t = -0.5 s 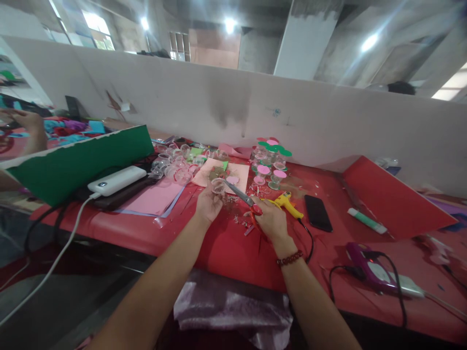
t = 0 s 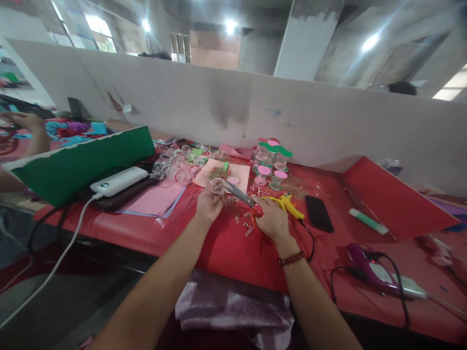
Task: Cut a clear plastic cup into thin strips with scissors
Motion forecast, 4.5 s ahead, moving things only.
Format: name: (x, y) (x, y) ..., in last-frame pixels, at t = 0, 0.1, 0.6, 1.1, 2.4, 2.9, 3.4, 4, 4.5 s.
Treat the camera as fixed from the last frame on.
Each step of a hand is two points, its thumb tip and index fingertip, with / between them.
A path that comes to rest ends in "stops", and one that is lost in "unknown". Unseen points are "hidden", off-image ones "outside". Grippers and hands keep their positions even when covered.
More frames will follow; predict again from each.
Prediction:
left hand: (210, 181)/(219, 181) (209, 181)/(219, 181) (211, 180)/(219, 181) (213, 183)/(220, 181) (227, 192)/(223, 179) (224, 192)/(222, 182) (219, 189)/(222, 182) (221, 192)/(221, 185) (217, 190)/(224, 181)

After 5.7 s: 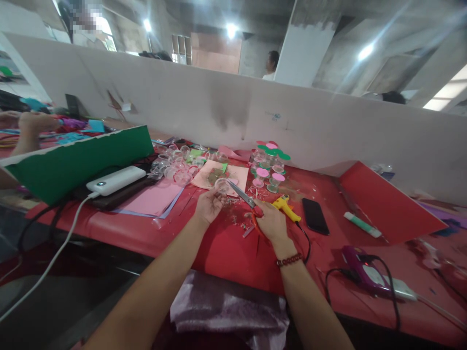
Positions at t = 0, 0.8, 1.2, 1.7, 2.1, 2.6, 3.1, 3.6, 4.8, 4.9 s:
left hand: (218, 188)/(221, 183) (219, 188)/(221, 182) (217, 188)/(217, 182) (219, 190)/(219, 183) (220, 191)/(218, 183) stops

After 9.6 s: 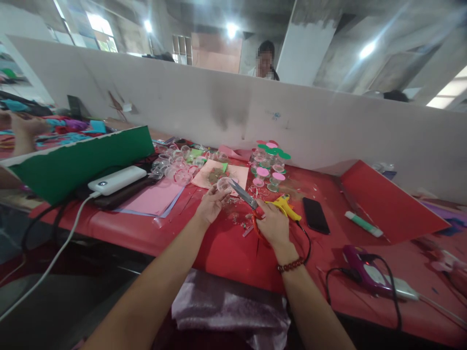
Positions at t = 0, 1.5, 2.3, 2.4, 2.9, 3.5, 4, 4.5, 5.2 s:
right hand: (256, 213)/(257, 200) (250, 215)/(251, 208) (250, 215)/(252, 207) (250, 215)/(251, 207) (251, 213)/(256, 200) stops

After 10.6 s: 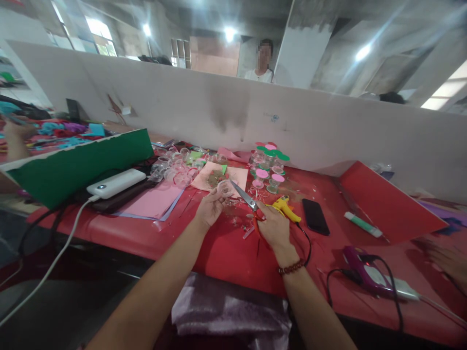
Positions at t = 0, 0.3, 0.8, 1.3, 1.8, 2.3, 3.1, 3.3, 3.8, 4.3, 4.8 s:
left hand: (222, 192)/(223, 184) (223, 193)/(224, 184) (221, 191)/(224, 185) (219, 190)/(224, 184) (219, 189)/(223, 184) (219, 189)/(224, 185) (221, 190)/(225, 186) (220, 190)/(224, 186) (226, 192)/(225, 187) (232, 195)/(231, 189) (229, 196)/(228, 187)

